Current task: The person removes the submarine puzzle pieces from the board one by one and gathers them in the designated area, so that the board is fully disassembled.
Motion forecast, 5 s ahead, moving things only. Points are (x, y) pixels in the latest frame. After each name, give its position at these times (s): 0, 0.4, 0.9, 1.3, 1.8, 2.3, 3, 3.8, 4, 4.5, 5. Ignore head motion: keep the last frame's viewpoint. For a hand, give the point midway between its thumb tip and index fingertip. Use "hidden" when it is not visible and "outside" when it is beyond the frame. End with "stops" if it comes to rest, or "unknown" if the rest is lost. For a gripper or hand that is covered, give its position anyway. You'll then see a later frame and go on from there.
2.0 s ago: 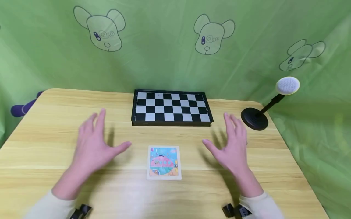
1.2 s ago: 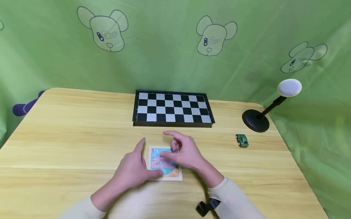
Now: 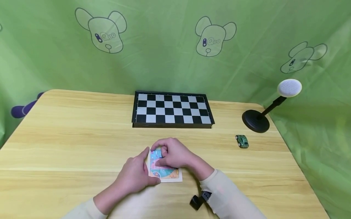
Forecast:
blue corner puzzle piece with purple spot: (156, 155) (156, 154) (157, 154) (157, 154) (159, 154) (176, 151) (189, 150) hidden hidden hidden hidden
right hand: (162, 157) (163, 156) (166, 156) (166, 154) (170, 154) (187, 151) (200, 149) (185, 152) (176, 155) (168, 158) (168, 158)

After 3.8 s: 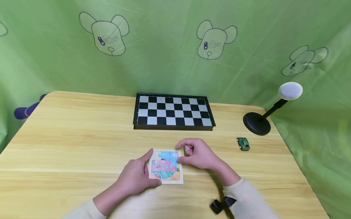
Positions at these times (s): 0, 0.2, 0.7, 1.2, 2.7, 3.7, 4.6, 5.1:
light blue edge puzzle piece: (166, 156) (166, 156) (165, 156) (165, 156) (169, 155) (201, 151) stops
right hand: (185, 154) (177, 156) (168, 160) (169, 160) (180, 155) (211, 153) (213, 153) (201, 154)

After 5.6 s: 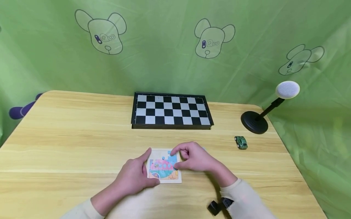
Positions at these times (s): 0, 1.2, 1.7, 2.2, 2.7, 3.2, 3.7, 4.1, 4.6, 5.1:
blue corner puzzle piece with pale patch: (172, 156) (171, 157) (172, 158) (177, 156) (196, 152) (208, 151) (212, 151) stops
right hand: (181, 160) (181, 158) (179, 160) (187, 158) (205, 154) (217, 153) (221, 152) (220, 152) (194, 154) (172, 161)

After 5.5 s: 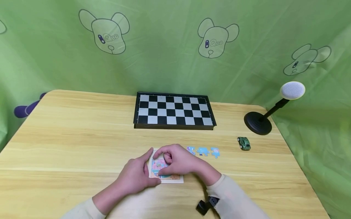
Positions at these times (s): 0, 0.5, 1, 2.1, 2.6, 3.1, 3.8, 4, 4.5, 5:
pink puzzle piece with blue edge: (157, 165) (157, 164) (157, 165) (159, 165) (160, 165) (171, 164) (189, 164) stops
right hand: (165, 166) (164, 165) (165, 165) (167, 165) (167, 166) (181, 164) (200, 164) (201, 165) (198, 164) (178, 165)

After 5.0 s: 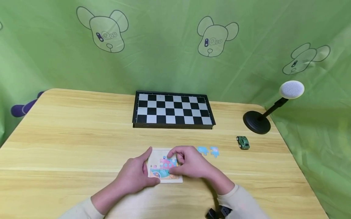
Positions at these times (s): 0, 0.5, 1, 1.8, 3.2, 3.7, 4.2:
pink center puzzle piece: (165, 164) (166, 163) (165, 163) (165, 164) (201, 162) stops
right hand: (177, 164) (171, 165) (172, 165) (172, 165) (209, 162) (212, 163) (205, 164)

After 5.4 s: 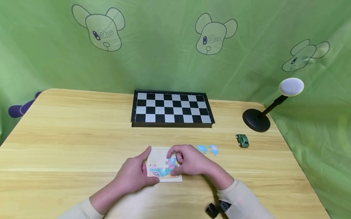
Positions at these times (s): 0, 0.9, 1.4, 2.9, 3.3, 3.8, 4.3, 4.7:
blue and pink edge puzzle piece: (172, 163) (171, 164) (171, 166) (214, 163) stops
right hand: (177, 165) (179, 166) (182, 166) (225, 164) (225, 163) (203, 161) (179, 163) (167, 167)

